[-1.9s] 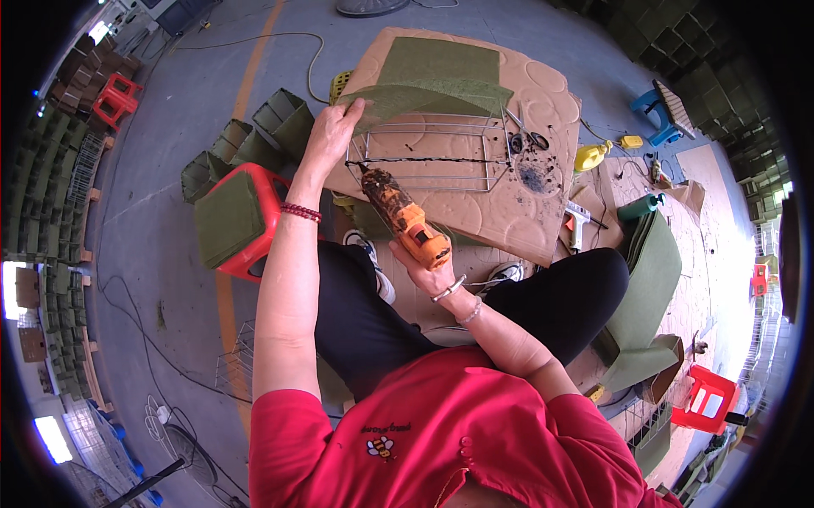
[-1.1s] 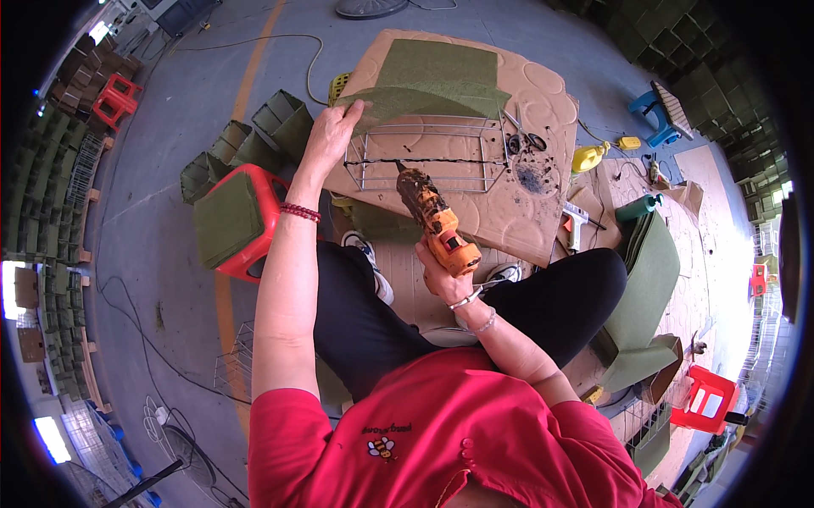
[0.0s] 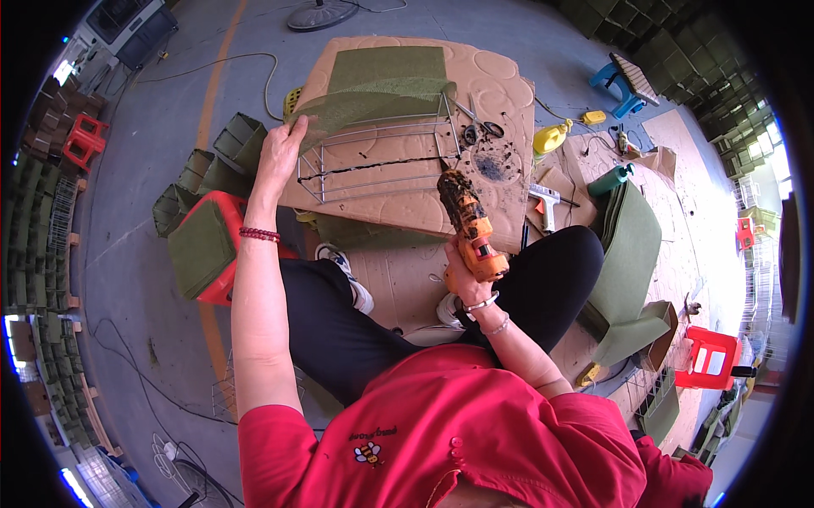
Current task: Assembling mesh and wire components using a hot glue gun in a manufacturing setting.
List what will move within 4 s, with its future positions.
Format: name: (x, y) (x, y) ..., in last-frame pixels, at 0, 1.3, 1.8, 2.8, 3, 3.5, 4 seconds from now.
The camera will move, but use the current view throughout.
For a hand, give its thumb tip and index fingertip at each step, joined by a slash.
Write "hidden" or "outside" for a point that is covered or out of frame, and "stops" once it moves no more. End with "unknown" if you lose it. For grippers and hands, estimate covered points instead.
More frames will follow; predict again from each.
orange hot glue gun: (471, 222) (475, 225) (489, 192) (472, 195) stops
green mesh sheet: (379, 102) (374, 99) (379, 102) (380, 132) (377, 134) (376, 137) (382, 138)
left hand: (306, 116)/(312, 124) (303, 115)/(302, 138) (313, 125)/(316, 123) (283, 184)/(301, 161) (274, 191)/(286, 175) (278, 191)/(282, 182) (291, 181)/(285, 162)
right hand: (444, 247)/(451, 244) (448, 247)/(455, 245) (484, 207)/(504, 192) (464, 163)/(464, 174) (463, 163)/(465, 170) (468, 163)/(467, 169) (473, 165)/(472, 170)

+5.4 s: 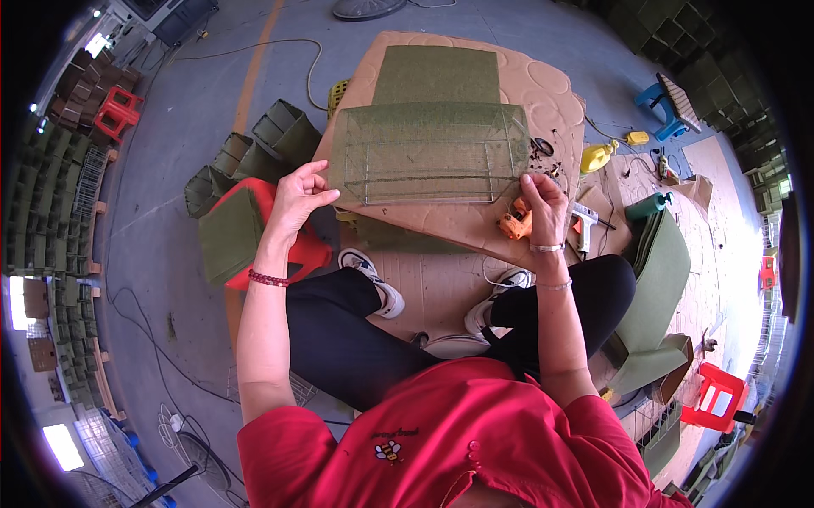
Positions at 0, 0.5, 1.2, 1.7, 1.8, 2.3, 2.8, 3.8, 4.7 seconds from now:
green mesh sheet: (431, 147) (430, 144) (433, 143) (433, 138) (427, 136) (433, 129) (431, 133) (426, 134) (423, 142)
left hand: (339, 193)/(329, 163) (334, 192)/(331, 163) (338, 191)/(330, 163) (404, 185)/(404, 141) (400, 182)/(396, 138) (431, 186)/(422, 135) (419, 186)/(408, 137) (389, 186)/(360, 139) (339, 153)/(343, 153)
right hand: (526, 178)/(522, 180) (519, 177)/(514, 181) (525, 174)/(521, 177) (426, 208)/(441, 154) (433, 202)/(453, 146) (412, 211)/(418, 149) (454, 203)/(473, 136) (465, 208)/(489, 144) (511, 167)/(508, 174)

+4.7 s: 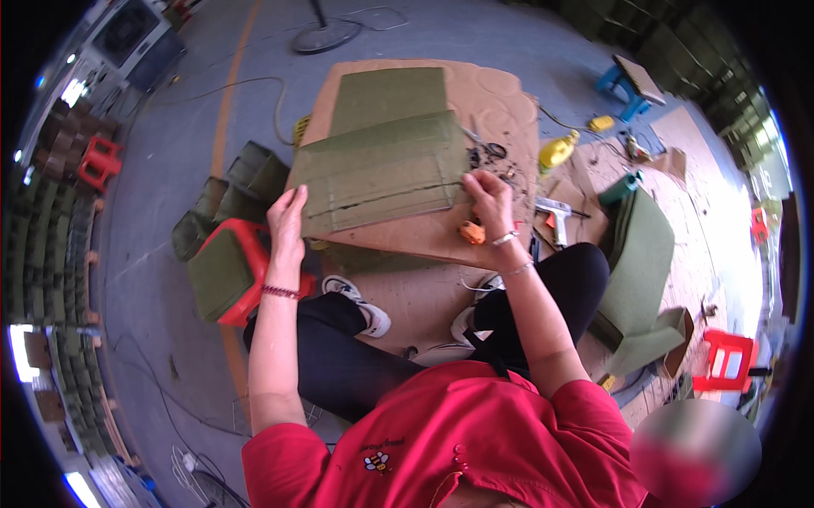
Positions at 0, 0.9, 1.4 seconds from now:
green mesh sheet: (380, 165) (383, 170) (367, 192)
metal wire frame: (384, 185) (402, 187) (397, 185)
left hand: (305, 186)/(310, 185) (334, 231)/(341, 227) (328, 115)/(315, 102)
right hand: (467, 176)/(465, 183) (410, 199)/(403, 193) (436, 177)/(437, 181)

